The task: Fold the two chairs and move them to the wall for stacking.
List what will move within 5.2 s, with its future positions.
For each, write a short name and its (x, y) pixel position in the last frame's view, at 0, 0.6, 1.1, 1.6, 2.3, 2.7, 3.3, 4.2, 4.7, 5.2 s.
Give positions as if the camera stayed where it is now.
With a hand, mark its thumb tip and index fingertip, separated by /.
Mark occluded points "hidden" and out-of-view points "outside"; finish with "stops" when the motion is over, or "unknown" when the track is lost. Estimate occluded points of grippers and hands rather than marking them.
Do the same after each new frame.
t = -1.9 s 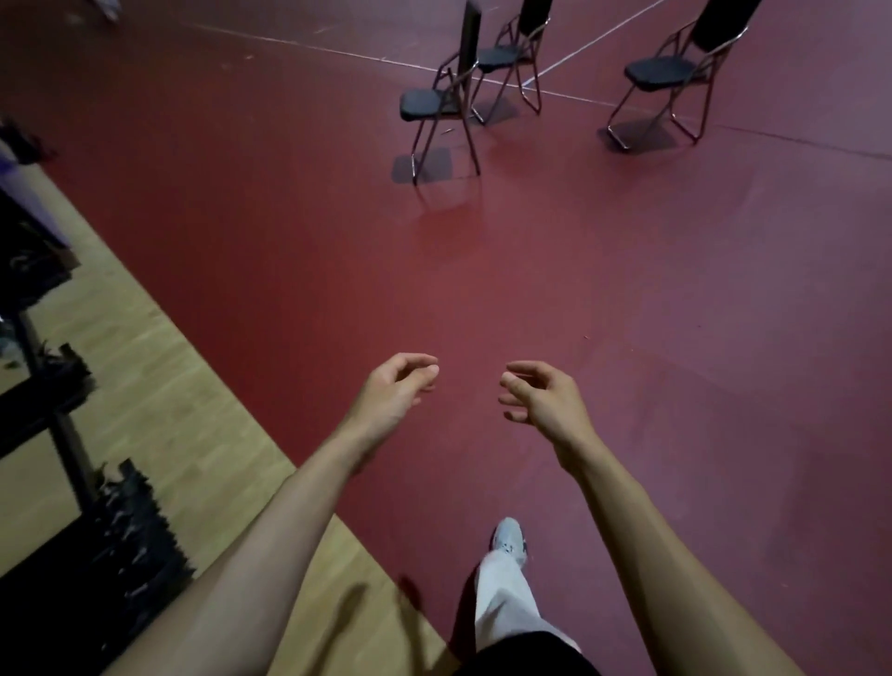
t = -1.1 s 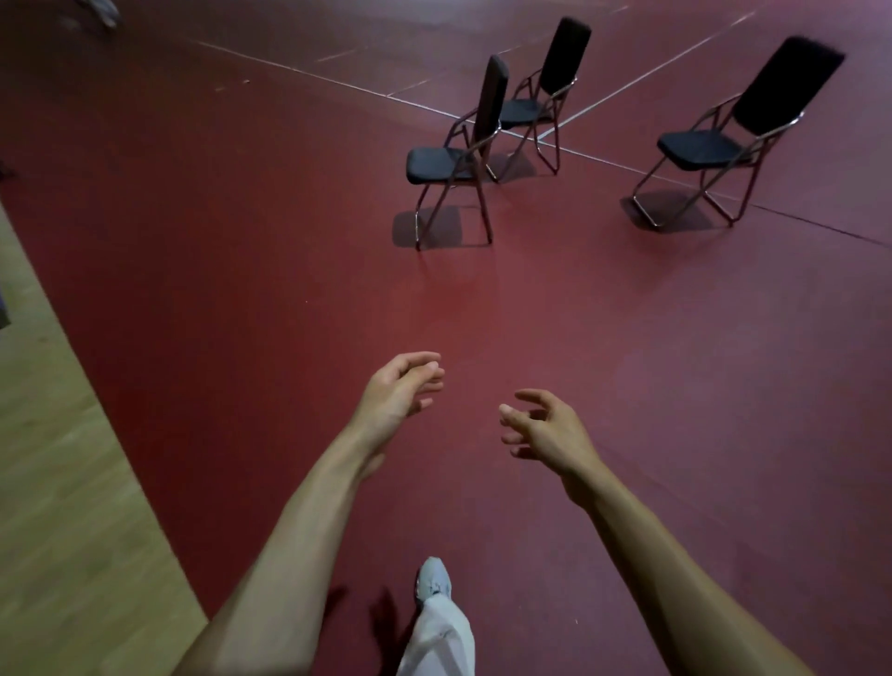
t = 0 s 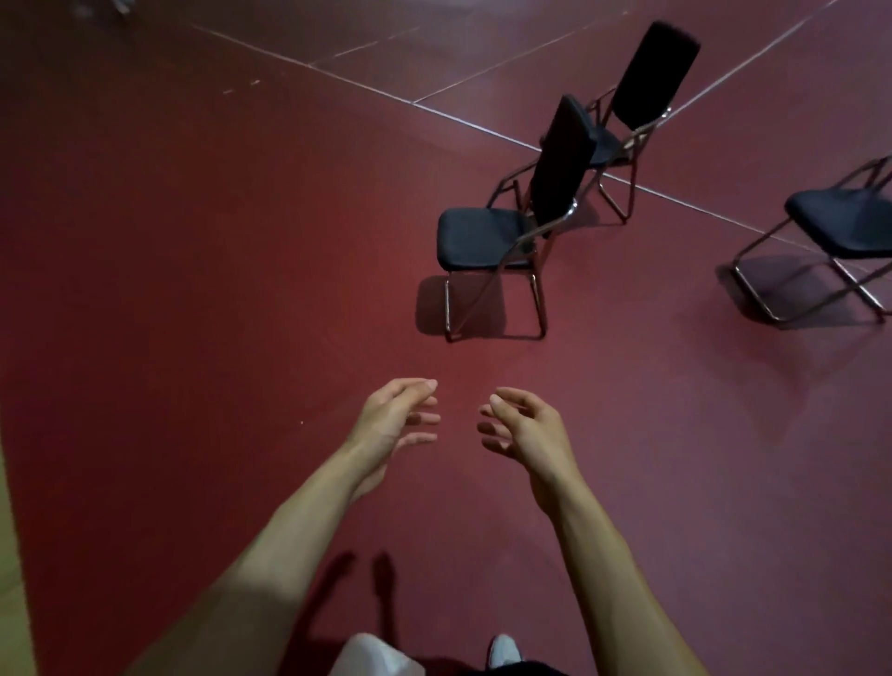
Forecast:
left hand: (431, 383)/(436, 386) (301, 224)/(309, 230) (362, 129)/(364, 129) (396, 89)/(398, 88) (412, 70)/(415, 66) (468, 55)/(472, 55) (514, 78)/(515, 79) (506, 149)/(505, 153) (522, 173)/(521, 179) (517, 176)/(520, 171)
right hand: (491, 399)/(492, 391) (357, 237)/(373, 236) (396, 159)/(404, 165) (423, 118)/(429, 124) (442, 86)/(440, 93) (490, 77)/(488, 81) (517, 87)/(517, 90) (452, 171)/(451, 178) (454, 209)/(454, 216) (457, 216)/(456, 214)

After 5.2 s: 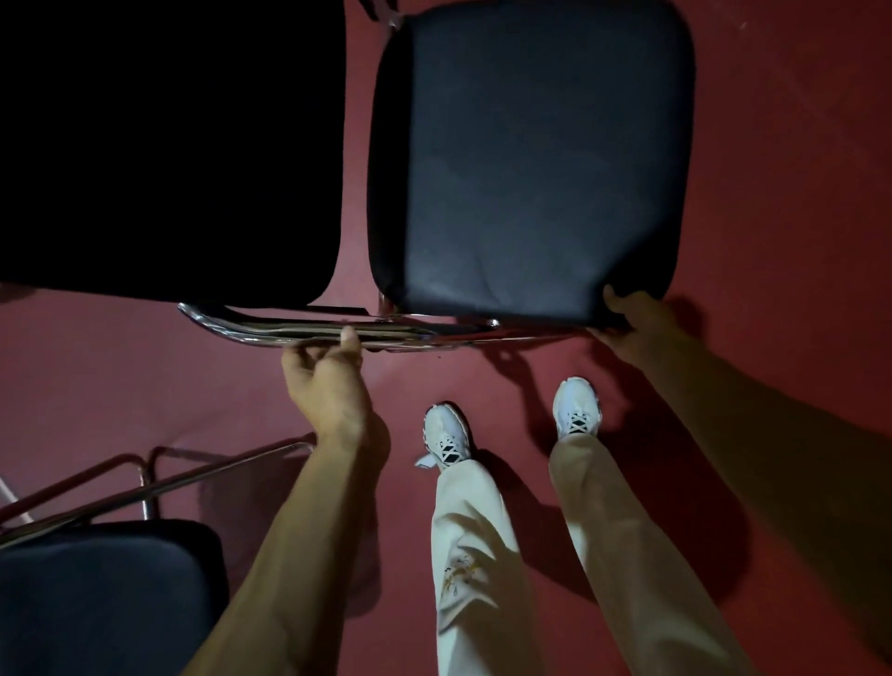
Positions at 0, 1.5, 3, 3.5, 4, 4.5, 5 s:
black padded folding chair with chrome frame: (365, 167) (146, 78) outside outside outside outside outside
left hand: (349, 335)/(330, 331) outside unknown
right hand: (592, 287)/(597, 289) (435, 230)/(516, 219) (198, 222)/(291, 178) (158, 221)/(206, 146) (111, 26)/outside outside outside

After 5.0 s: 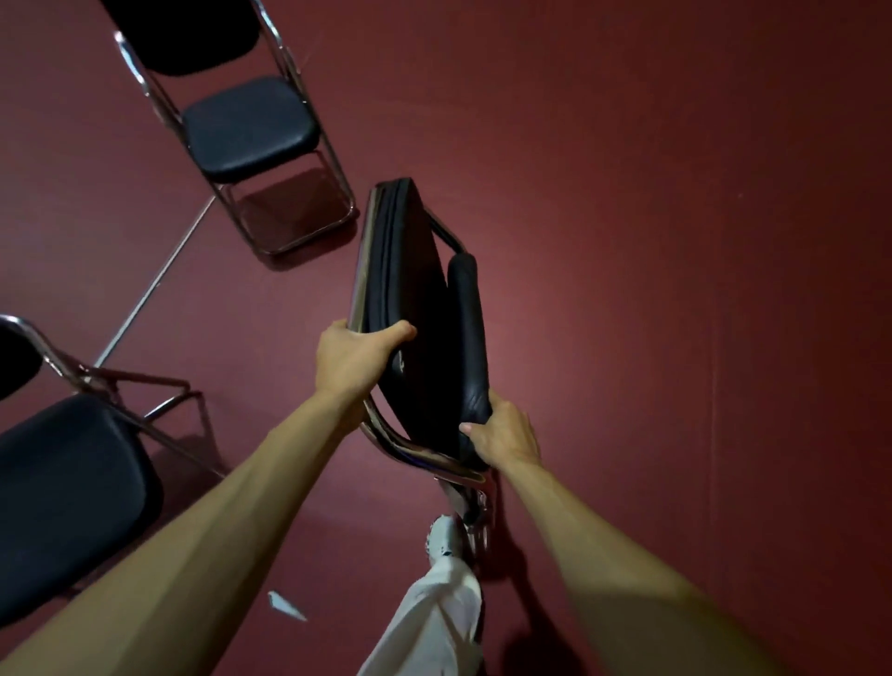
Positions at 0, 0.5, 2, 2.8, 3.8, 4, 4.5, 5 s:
black padded folding chair with chrome frame: (425, 334) (399, 303) (523, 440) (634, 369) (793, 238) (804, 193) (849, 111) outside
left hand: (414, 326)/(389, 328) (377, 284)/(360, 297) (541, 421)/(541, 465) (680, 343)/(681, 360) (786, 198)/(781, 198) (797, 163)/(789, 171) (863, 92)/(829, 114) outside
right hand: (459, 428)/(474, 400) (450, 382)/(455, 364) (546, 363)/(514, 370) (576, 299)/(569, 312) (746, 182)/(763, 177) (749, 156)/(762, 150) (811, 85)/(804, 91) outside/(883, 65)

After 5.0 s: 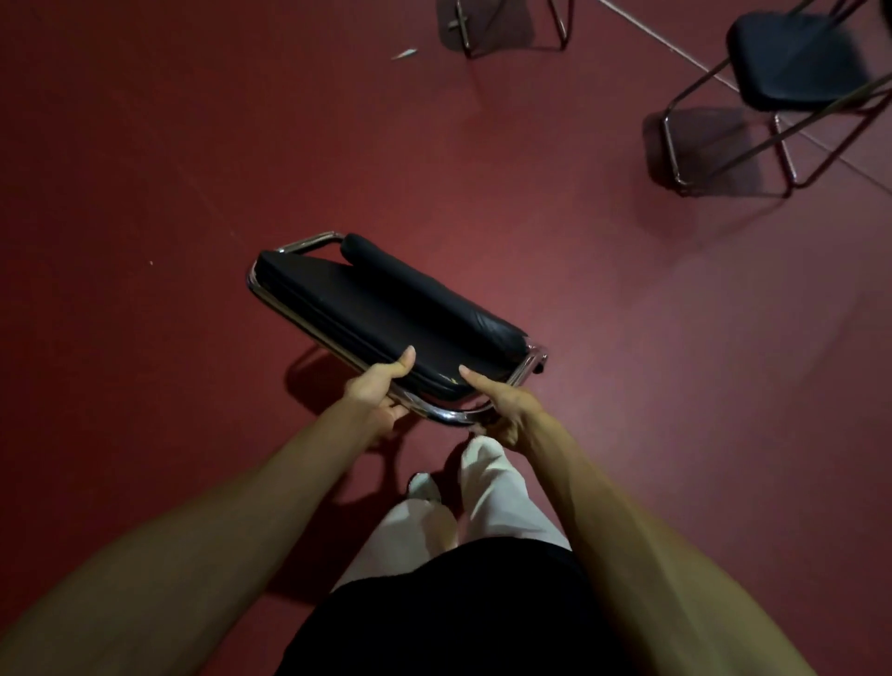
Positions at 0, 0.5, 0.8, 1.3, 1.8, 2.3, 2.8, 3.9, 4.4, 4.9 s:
black padded folding chair with chrome frame: (397, 318) (449, 474) (482, 631) outside outside outside outside outside hidden hidden
left hand: (422, 355)/(411, 361) (508, 577)/(490, 560) outside outside outside outside outside unknown
right hand: (451, 369)/(459, 387) (542, 603)/(541, 597) outside outside outside outside outside unknown

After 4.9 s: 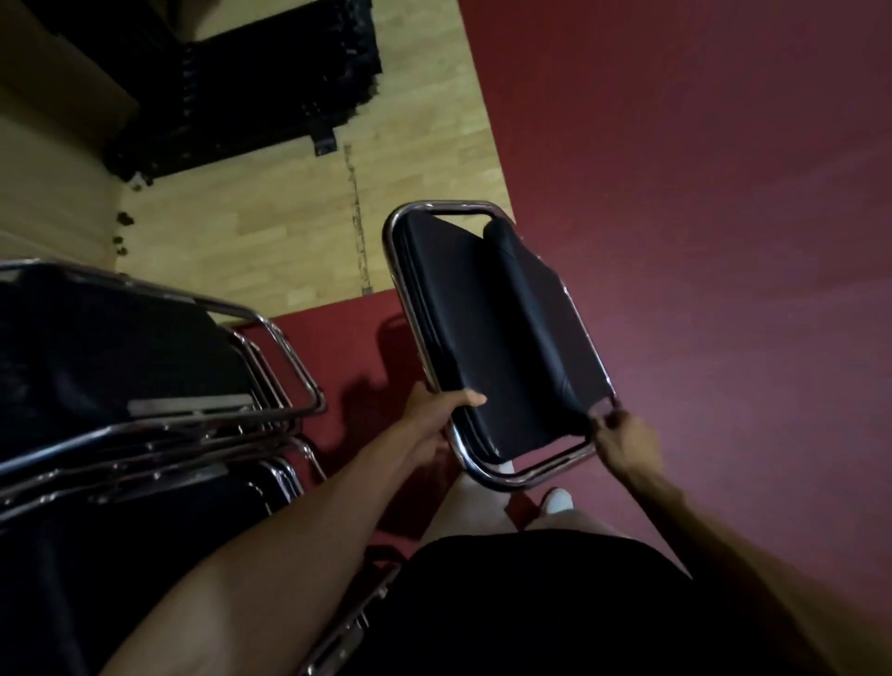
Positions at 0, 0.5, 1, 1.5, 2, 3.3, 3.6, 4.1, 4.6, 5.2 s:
black padded folding chair with chrome frame: (495, 339) (497, 411) (423, 443) (272, 497) (184, 556) (132, 599) (132, 599) hidden hidden hidden
left hand: (489, 403)/(470, 389) (511, 512)/(476, 484) (380, 564)/(353, 544) (169, 636)/(151, 616) outside outside (226, 626)/(221, 589) (663, 337)/(654, 306) (859, 111)/(869, 96) outside
right hand: (591, 412)/(600, 440) (590, 486)/(590, 447) (475, 543)/(488, 476) (305, 607)/(326, 537) (217, 656)/(232, 579) (191, 675)/(205, 620) (309, 561)/(317, 557) (727, 344)/(702, 313) outside outside

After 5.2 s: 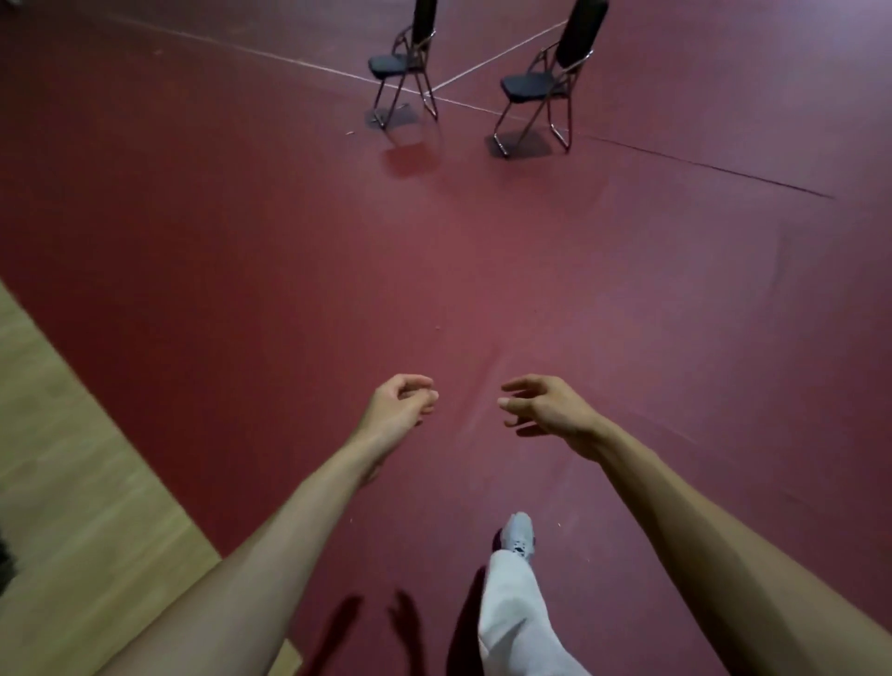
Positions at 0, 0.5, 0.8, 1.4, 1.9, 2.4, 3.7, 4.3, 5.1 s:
left hand: (433, 397)/(433, 386) (506, 205)/(507, 199) (466, 159)/(467, 152) (403, 92)/(405, 87) (447, 57)/(451, 54) (451, 38)/(454, 35) outside outside outside
right hand: (501, 404)/(502, 392) (547, 213)/(543, 217) (501, 175)/(501, 180) (439, 97)/(440, 100) (476, 66)/(477, 68) (476, 48)/(478, 51) (495, 6)/(499, 10) outside/(493, 1) (531, 2)/(533, 6)

